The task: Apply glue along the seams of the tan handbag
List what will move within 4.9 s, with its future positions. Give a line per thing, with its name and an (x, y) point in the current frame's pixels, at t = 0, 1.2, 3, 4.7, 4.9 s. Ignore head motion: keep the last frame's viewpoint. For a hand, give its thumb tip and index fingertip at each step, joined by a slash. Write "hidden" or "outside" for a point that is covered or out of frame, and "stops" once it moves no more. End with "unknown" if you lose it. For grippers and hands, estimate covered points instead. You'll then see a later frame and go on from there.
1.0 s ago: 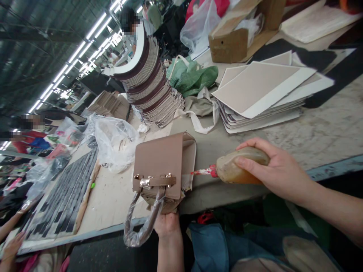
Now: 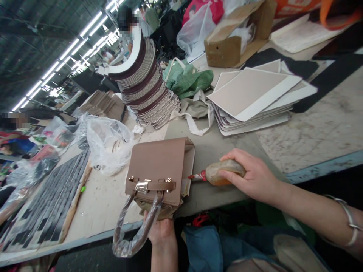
tan handbag: (158, 174) (157, 175) (153, 177) (174, 160) (175, 161)
glue bottle with red nozzle: (221, 173) (221, 165) (220, 155) (225, 169) (228, 166)
left hand: (144, 202)/(143, 189) (142, 204)/(138, 192) (134, 206)/(141, 190) (143, 162)/(153, 160) (140, 164)/(145, 165)
right hand: (222, 170)/(222, 164) (222, 160)/(223, 155) (221, 151)/(223, 145) (224, 167)/(225, 161) (227, 164)/(227, 156)

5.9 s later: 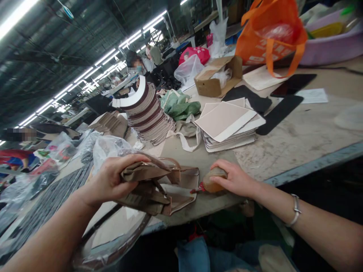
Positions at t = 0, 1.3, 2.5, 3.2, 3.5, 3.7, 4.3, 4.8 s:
tan handbag: (158, 187) (142, 207) (147, 189) (152, 179) (153, 176) (153, 174) (150, 176) (150, 175)
glue bottle with red nozzle: (214, 181) (220, 174) (215, 183) (213, 175) (212, 176) (209, 169) (212, 176) (210, 165)
left hand: (138, 181)/(148, 163) (131, 189)/(140, 192) (140, 177)/(146, 178) (148, 167)/(155, 167) (148, 166)/(154, 166) (148, 166)/(154, 165) (143, 166)/(152, 162) (144, 154)/(148, 147)
right hand: (213, 176)/(213, 170) (220, 169)/(221, 163) (215, 179)/(216, 173) (212, 171)/(213, 166) (210, 170)/(211, 166) (209, 165)/(210, 160) (211, 171)/(210, 165) (211, 164)/(211, 157)

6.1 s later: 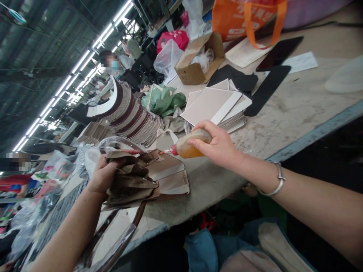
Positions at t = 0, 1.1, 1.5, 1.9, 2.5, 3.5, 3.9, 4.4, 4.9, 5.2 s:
glue bottle with red nozzle: (191, 145) (195, 145) (192, 145) (193, 148) (197, 150) (196, 152) (196, 149) (196, 150) (198, 152) (199, 154)
left hand: (127, 159)/(133, 152) (127, 159)/(134, 152) (128, 160)/(134, 153) (129, 159)/(135, 153) (130, 158)/(136, 151) (132, 157)/(138, 153) (133, 158)/(139, 152) stops
right hand: (191, 141)/(194, 134) (193, 142)/(196, 134) (191, 142)/(194, 135) (191, 143)/(194, 137) (195, 146)/(198, 141) (194, 149)/(196, 143) (194, 147)/(196, 141) (195, 147)/(197, 141) (196, 148)/(198, 143) (195, 150)/(198, 145)

